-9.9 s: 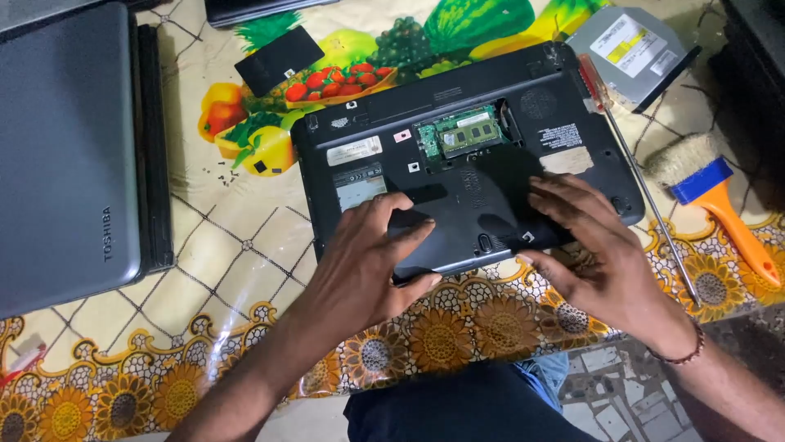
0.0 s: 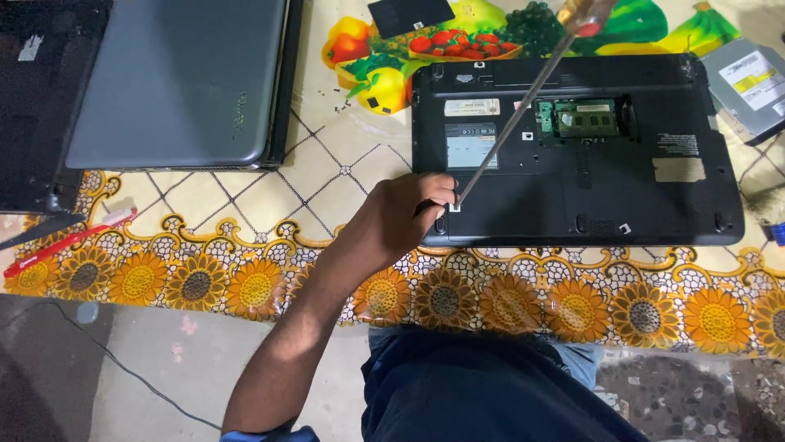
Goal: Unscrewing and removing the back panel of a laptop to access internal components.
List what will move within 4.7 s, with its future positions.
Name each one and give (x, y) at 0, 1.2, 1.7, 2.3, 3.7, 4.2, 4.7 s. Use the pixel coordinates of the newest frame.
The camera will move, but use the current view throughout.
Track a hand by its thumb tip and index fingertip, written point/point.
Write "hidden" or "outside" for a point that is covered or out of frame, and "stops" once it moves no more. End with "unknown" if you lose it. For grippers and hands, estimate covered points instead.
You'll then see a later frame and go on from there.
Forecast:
long red-handled screwdriver: hidden (625, 69) (621, 48) outside (769, 77) stops
small black RAM cover panel: (411, 14) (411, 14) (411, 14) (411, 14) (411, 14) (416, 4) (645, 5)
left hand: (442, 206)/(455, 187) (479, 186)/(508, 151) (497, 194)/(492, 174) (458, 262)/(462, 206) (487, 280)/(501, 240) unknown

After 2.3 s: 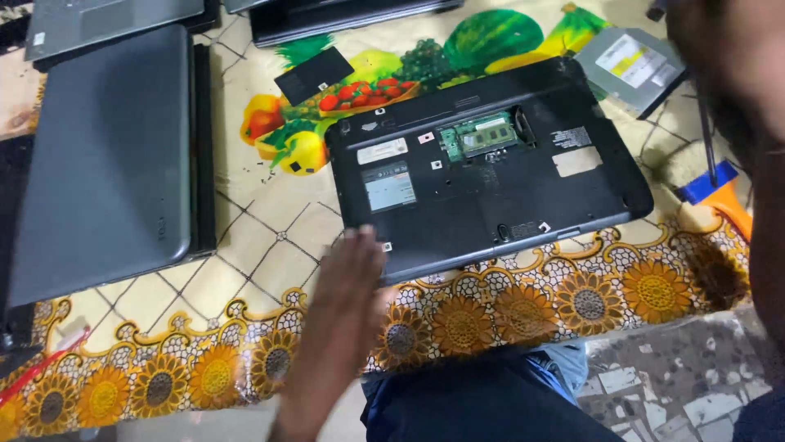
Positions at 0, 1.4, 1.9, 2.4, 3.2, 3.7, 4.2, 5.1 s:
long red-handled screwdriver: (704, 117) (612, 62) stops
small black RAM cover panel: (314, 75) (314, 75) (312, 69) (490, 34) (487, 137) (487, 135) (503, 106) (491, 95)
left hand: (396, 298)/(384, 245) (412, 313)/(414, 273) unknown
right hand: outside/(665, 18) (374, 79)/(371, 75) (348, 91)/(320, 44) (520, 76)/outside (528, 155)/(500, 104) (531, 158)/(498, 108) (555, 101)/(520, 129) (536, 85)/(526, 77)

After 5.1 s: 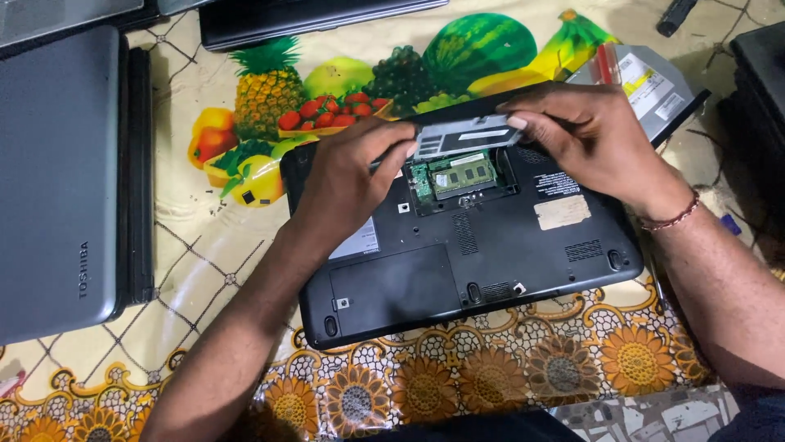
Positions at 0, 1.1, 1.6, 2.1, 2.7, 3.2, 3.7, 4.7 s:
small black RAM cover panel: (464, 135) (450, 140) (454, 142) (454, 176) stops
left hand: (414, 146)/(416, 132) (401, 158)/(400, 147) (403, 160)/(403, 155) (396, 204)/(415, 187) (420, 217)/(416, 194) (458, 250)/(417, 182) (444, 264)/(422, 201) (436, 266)/(431, 206)
right hand: (516, 127)/(506, 114) (498, 129)/(491, 120) (513, 130)/(496, 119) (516, 199)/(486, 177) (536, 193)/(485, 188) (511, 258)/(499, 183) stops

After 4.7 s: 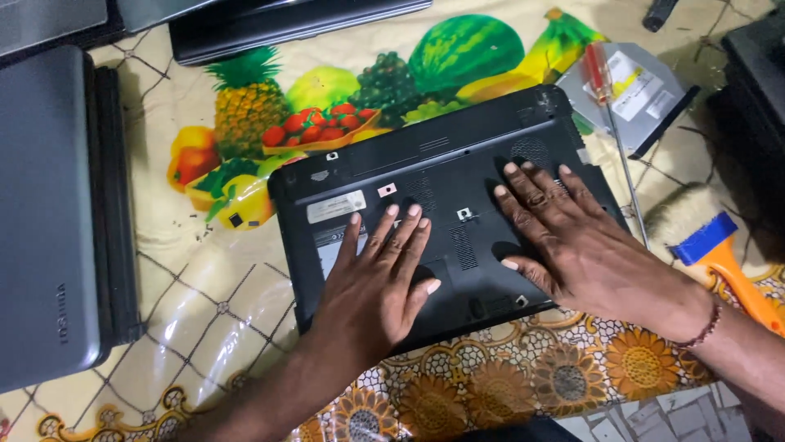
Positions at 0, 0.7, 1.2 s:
right hand: (509, 269)/(493, 191) (456, 283)/(432, 222) (454, 276)/(436, 216)

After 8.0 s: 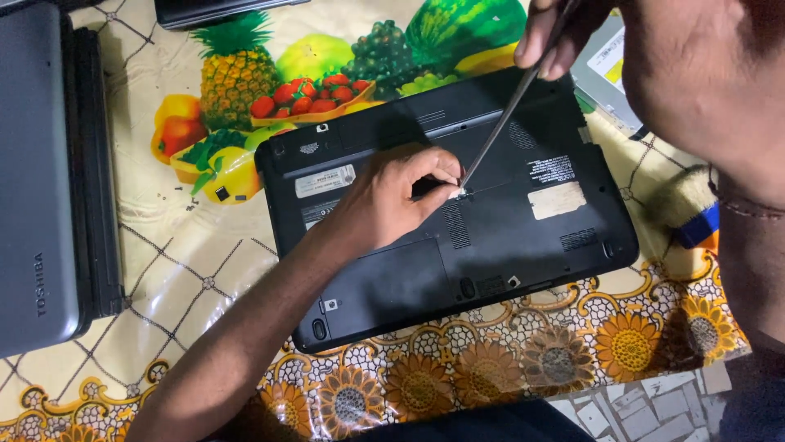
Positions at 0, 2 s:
left hand: (456, 191)/(455, 180) (476, 182)/(481, 184)

